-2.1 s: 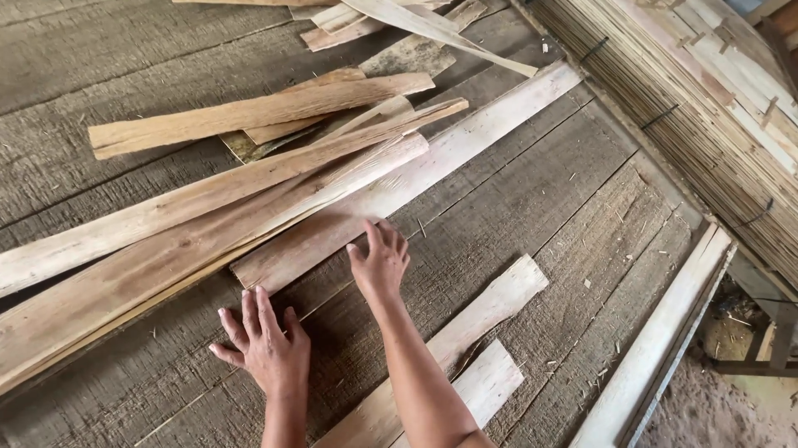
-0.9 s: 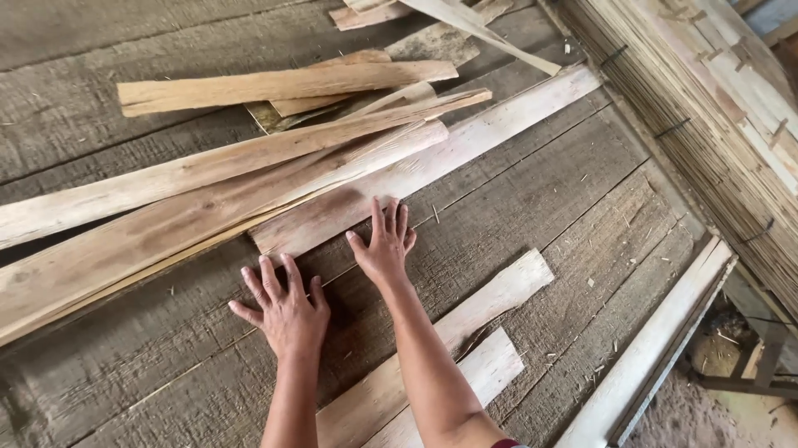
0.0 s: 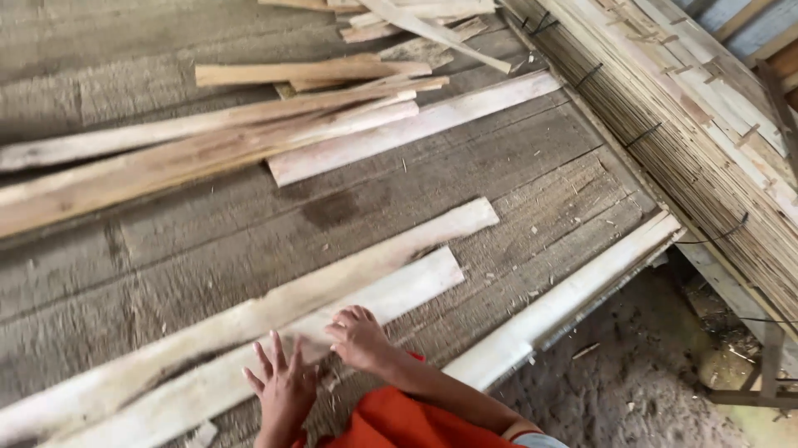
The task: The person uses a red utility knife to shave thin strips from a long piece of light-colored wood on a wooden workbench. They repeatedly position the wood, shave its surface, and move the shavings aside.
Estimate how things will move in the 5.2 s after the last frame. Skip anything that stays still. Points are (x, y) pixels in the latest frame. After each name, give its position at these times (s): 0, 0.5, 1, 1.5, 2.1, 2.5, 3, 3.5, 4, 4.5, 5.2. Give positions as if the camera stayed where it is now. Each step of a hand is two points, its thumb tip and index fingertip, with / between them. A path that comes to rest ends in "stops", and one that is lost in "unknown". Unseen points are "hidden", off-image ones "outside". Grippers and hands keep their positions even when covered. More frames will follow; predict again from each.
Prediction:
red utility knife: (415, 357) (383, 359) (355, 381) (338, 377) (308, 370) (321, 362) (331, 372) (367, 320) (348, 335) (340, 320) (307, 425)
straight pale veneer strip: (249, 367) (249, 367) (249, 367) (249, 367) (196, 401) (198, 386) (214, 398) (239, 371) (276, 367) (382, 335) (412, 322)
small wood scrap: (202, 436) (202, 436) (209, 434) (279, 424) (332, 420) stops
left hand: (316, 372)/(299, 336) (299, 430)/(269, 400) outside/(181, 442) (277, 438)/(280, 430) outside/(273, 423) (274, 421)/(268, 411) (244, 415)/(246, 414) (227, 411)/(236, 410) (273, 401)/(290, 394) (322, 414)/(334, 410) outside/(217, 438)
right hand: (334, 345)/(328, 330) (379, 370)/(371, 353) (342, 388)/(331, 372) (339, 385)/(338, 384) (302, 390)/(279, 360) (305, 374)/(299, 362) (321, 377)/(312, 343) (352, 341)/(361, 323) (330, 344)/(331, 323) (327, 335)/(334, 318) (269, 406)/(279, 400)

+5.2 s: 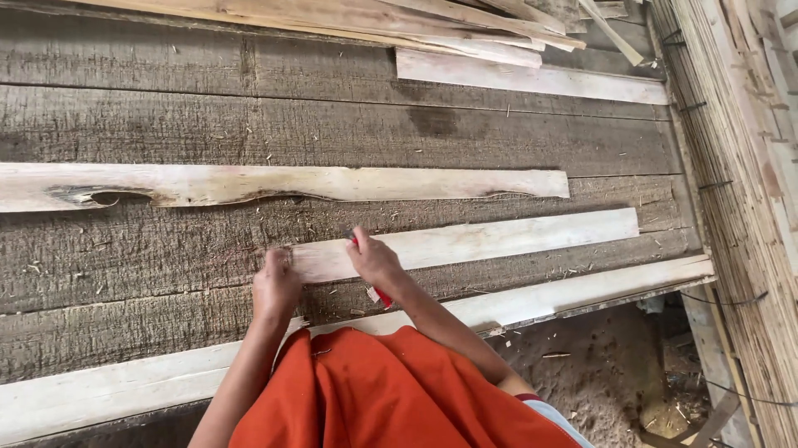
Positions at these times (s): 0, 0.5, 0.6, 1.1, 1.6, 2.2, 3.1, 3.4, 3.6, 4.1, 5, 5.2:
red utility knife: (372, 276) (337, 298) (336, 300) (326, 308) (324, 313) (336, 314) (399, 280) (375, 277) stops
straight pale veneer strip: (468, 243) (470, 243) (471, 243) (467, 240) (465, 236) (472, 241) (440, 232) (401, 231) (367, 219) (354, 207) (195, 206) (228, 214)
left hand: (290, 273)/(286, 259) (306, 253)/(305, 248) (306, 253)/(305, 248) (304, 252)/(305, 248) (306, 251)/(304, 245) (303, 250)/(301, 245) (284, 237)/(281, 236) (227, 234)/(234, 231) (169, 232)/(177, 227) (190, 235)/(178, 235) (205, 227)/(208, 239) (205, 231)/(208, 233)
right hand: (347, 248)/(350, 250) (316, 265)/(323, 266) (313, 266)/(321, 266) (312, 265)/(319, 265) (310, 267)/(314, 264) (313, 278)/(319, 277) (370, 294)/(353, 283) (369, 271)/(370, 271) (405, 250)/(405, 243) (432, 217)/(419, 212) (345, 215)/(342, 223) (328, 222)/(329, 230)

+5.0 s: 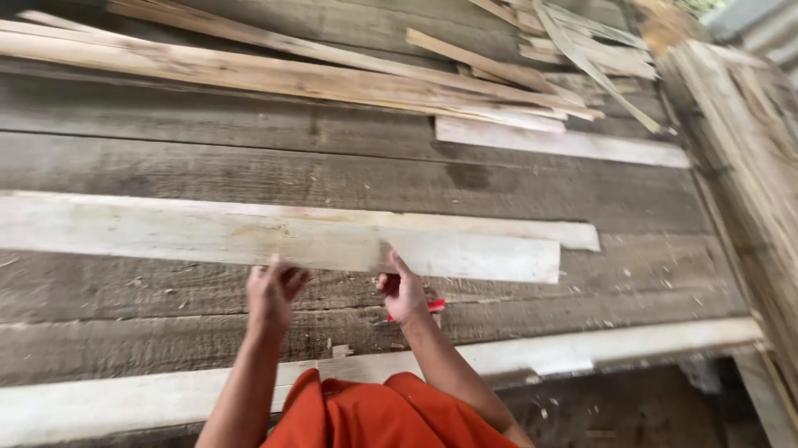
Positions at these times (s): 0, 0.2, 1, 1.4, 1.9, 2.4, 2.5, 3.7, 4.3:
straight pale veneer strip: (268, 239) (290, 249) (95, 214) outside outside outside outside (8, 77) outside
left hand: (277, 255)/(277, 267) (272, 261)/(272, 264) (150, 235)/(147, 231) (91, 197)/(82, 204) (70, 150)/(50, 160) (75, 151)/(40, 137) (80, 150)/(54, 141) (102, 111)/(57, 107) (99, 106)/(53, 103)
right hand: (391, 252)/(387, 261) (376, 258)/(375, 266) (266, 242)/(261, 239) (200, 217)/(194, 218) (254, 157)/(261, 151) (225, 146)/(238, 139) (223, 143)/(237, 138) (229, 128)/(241, 119) (232, 130)/(244, 121)

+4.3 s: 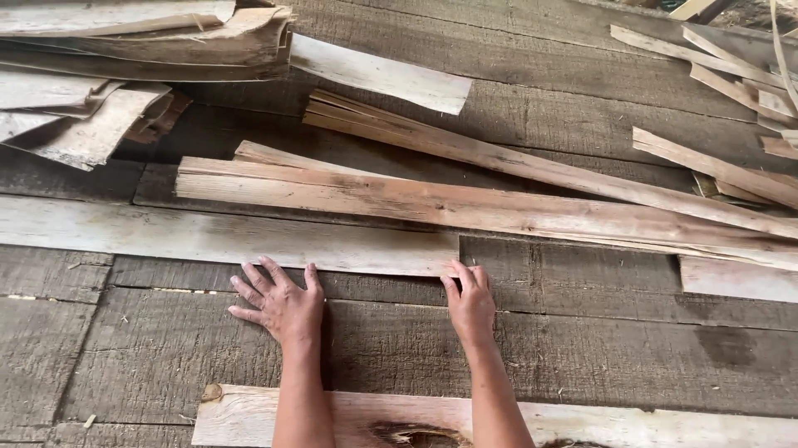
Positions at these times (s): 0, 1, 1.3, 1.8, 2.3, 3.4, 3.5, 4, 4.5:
straight pale veneer strip: (218, 238) (209, 239) (192, 240) (195, 236) (182, 236) (169, 234) (168, 233) (170, 233) (177, 235)
right hand: (442, 280)/(452, 265) (424, 283)/(433, 266) (398, 288)/(405, 271) (382, 283)/(390, 265) (366, 285)/(370, 268) (338, 289)/(346, 269) stops

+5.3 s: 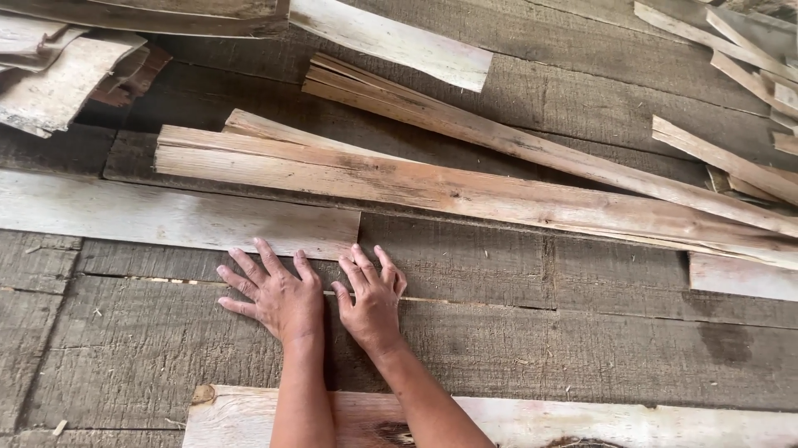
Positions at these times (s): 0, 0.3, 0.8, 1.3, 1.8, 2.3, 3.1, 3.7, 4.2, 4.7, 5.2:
straight pale veneer strip: (165, 217) (147, 213) (134, 210) (100, 210) (346, 249) stops
long veneer strip with dark knot: (517, 423) (517, 423) (517, 423) (517, 423) (517, 423) (517, 423) (517, 423) (534, 420) outside outside outside
left hand: (301, 253)/(257, 240) (300, 253)/(256, 240) (301, 251)/(256, 237) (302, 255)/(257, 240) (306, 277)/(248, 253) outside/(397, 436) outside outside outside/(560, 447) outside/(498, 434) outside/(514, 443)
right hand: (334, 284)/(341, 261) (332, 283)/(339, 260) (334, 280)/(338, 258) (338, 284)/(341, 261) (376, 356)/(369, 322) outside/(463, 431) outside outside/(620, 424) outside outside outside

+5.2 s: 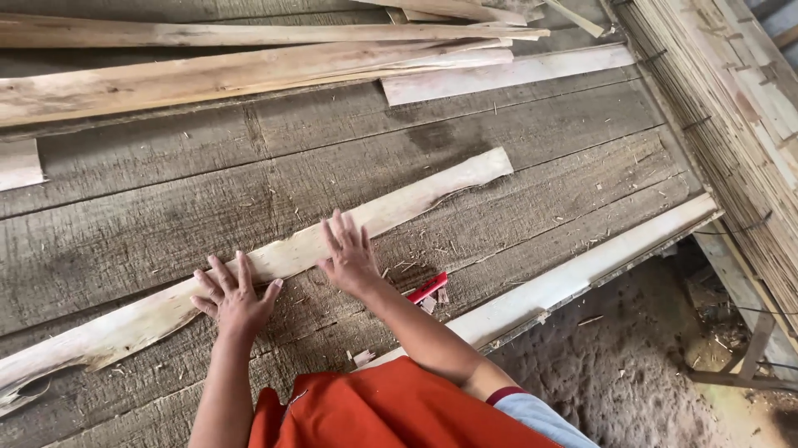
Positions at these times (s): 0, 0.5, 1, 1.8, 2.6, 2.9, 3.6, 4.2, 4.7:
long veneer strip with dark knot: (249, 268) (252, 267) (245, 275) (217, 288) (256, 279) (277, 268) (366, 235) (421, 207) (434, 208)
left hand: (279, 282)/(240, 252) (278, 282)/(240, 253) (280, 283)/(240, 254) (279, 292)/(247, 260) (272, 275)/(267, 268) (286, 272)/(283, 261) (265, 285)/(262, 273) (286, 273)/(283, 262) (227, 297)/(232, 286)
right hand: (318, 259)/(320, 219) (314, 275)/(322, 234) (318, 275)/(314, 230) (324, 272)/(321, 232) (348, 254)/(329, 230) (375, 238)/(364, 238) (360, 245)/(338, 227) (369, 265)/(365, 261) (413, 313)/(405, 307)

